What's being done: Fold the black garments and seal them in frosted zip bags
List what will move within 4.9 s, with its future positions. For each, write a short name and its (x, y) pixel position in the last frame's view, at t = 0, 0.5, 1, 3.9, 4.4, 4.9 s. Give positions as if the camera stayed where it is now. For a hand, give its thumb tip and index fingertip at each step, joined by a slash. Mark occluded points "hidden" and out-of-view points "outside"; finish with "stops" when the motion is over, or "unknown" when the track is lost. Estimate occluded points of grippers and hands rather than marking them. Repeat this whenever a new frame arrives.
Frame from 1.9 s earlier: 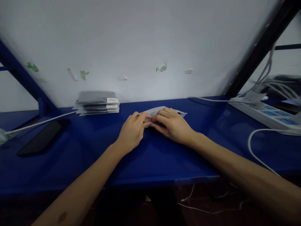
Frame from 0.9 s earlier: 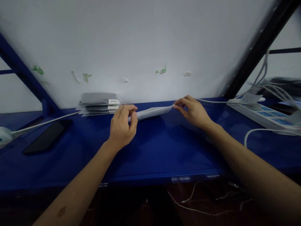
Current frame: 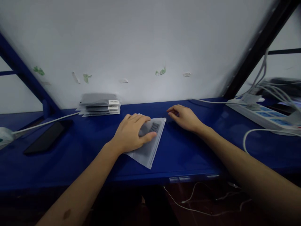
frosted zip bag: (148, 141) (148, 141) (147, 141) hidden (154, 93) (153, 92)
stack of packed frosted bags: (100, 104) (100, 104) (100, 104) hidden (156, 99) (155, 98)
left hand: (154, 133)/(151, 124) (161, 141)/(158, 124) (163, 140)/(158, 123) unknown
right hand: (170, 113)/(167, 113) (168, 115)/(166, 116) (168, 116)/(166, 118) (161, 116)/(161, 112) (166, 96)/(166, 102) (163, 108)/(167, 100)

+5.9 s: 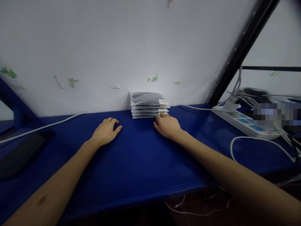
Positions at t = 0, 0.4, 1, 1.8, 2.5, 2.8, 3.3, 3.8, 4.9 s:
frosted zip bag: (148, 99) (148, 99) (148, 99) (148, 99) (144, 101) (134, 124) (135, 159) (141, 158) (139, 155)
left hand: (121, 126)/(119, 124) (124, 127)/(120, 123) (124, 128)/(121, 123) (125, 128)/(121, 123) (123, 125)/(121, 120) (124, 120)/(123, 115) (136, 137)/(140, 132) (148, 136)/(147, 138) (148, 137)/(147, 135)
right hand: (155, 123)/(157, 123) (159, 122)/(159, 124) (160, 123)/(159, 125) (172, 107)/(174, 106) (164, 110)/(163, 111) (140, 137)/(141, 137) (150, 124)/(151, 128) (148, 126)/(149, 129) (149, 132)/(151, 135)

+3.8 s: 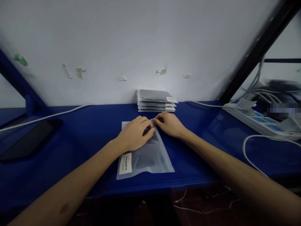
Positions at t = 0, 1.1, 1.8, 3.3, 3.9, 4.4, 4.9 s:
frosted zip bag: (145, 151) (144, 147) (140, 141) (142, 147) (138, 146) (101, 136) (94, 135)
black garment: hidden hidden hidden hidden (168, 124) (155, 123) (151, 130)
left hand: (153, 129)/(152, 131) (153, 130)/(152, 128) (143, 123)/(144, 124) (153, 128)/(152, 120) (146, 128)/(143, 118) (128, 123)/(129, 125) (128, 120)/(126, 121)
right hand: (154, 119)/(153, 123) (154, 125)/(156, 129) (155, 137)/(161, 139) (148, 133)/(151, 131) (172, 116)/(176, 116) (158, 124)/(158, 126) (149, 130)/(155, 130)

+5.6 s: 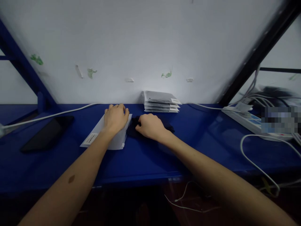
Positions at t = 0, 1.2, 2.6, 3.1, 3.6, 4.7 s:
black garment: (151, 129) (156, 122) (157, 123) (158, 122) (162, 122) (166, 139)
left hand: (128, 109)/(126, 111) (134, 121)/(134, 122) (132, 118)/(131, 118) (130, 118)/(131, 119) (134, 116)/(137, 110) (135, 154)/(136, 152)
right hand: (140, 126)/(141, 127) (183, 118)/(181, 120) (187, 115)/(184, 113) (189, 115)/(186, 111) (195, 112)/(192, 110) (213, 153)/(202, 144)

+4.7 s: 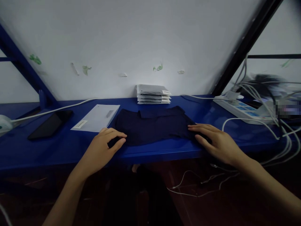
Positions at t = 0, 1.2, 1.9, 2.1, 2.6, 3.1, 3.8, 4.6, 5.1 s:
black garment: (154, 127) (155, 127) (154, 127) (154, 127) (153, 133) (156, 135) (152, 130) (153, 133) (154, 133)
left hand: (125, 138)/(127, 138) (126, 139)/(127, 138) (123, 138)/(123, 141) (123, 138)/(123, 142) (121, 138)/(116, 146) (139, 125)/(139, 123) (138, 114)/(139, 113) stops
right hand: (196, 137)/(188, 130) (195, 139)/(188, 130) (196, 138)/(189, 131) (195, 138)/(188, 131) (196, 146)/(189, 137) (176, 121)/(172, 118) (162, 105)/(160, 106) (168, 109)/(167, 110) (168, 109)/(167, 111)

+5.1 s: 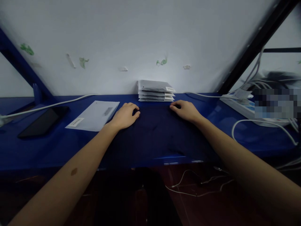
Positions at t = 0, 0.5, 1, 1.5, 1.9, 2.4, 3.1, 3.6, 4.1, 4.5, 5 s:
left hand: (139, 113)/(139, 111) (139, 113)/(139, 111) (139, 113)/(140, 111) (139, 113)/(140, 111) (138, 113)/(139, 111) (139, 111)/(138, 110) (133, 103)/(133, 104) (134, 102)/(136, 100) (140, 112)/(138, 113) (141, 115)/(137, 115) (139, 113)/(138, 115)
right hand: (171, 107)/(169, 109) (171, 107)/(170, 109) (172, 107)/(170, 109) (172, 107)/(169, 109) (172, 107)/(169, 109) (173, 105)/(170, 106) (177, 102)/(175, 101) (182, 97)/(176, 99) (174, 105)/(173, 107) (174, 108)/(172, 109) (174, 107)/(172, 109)

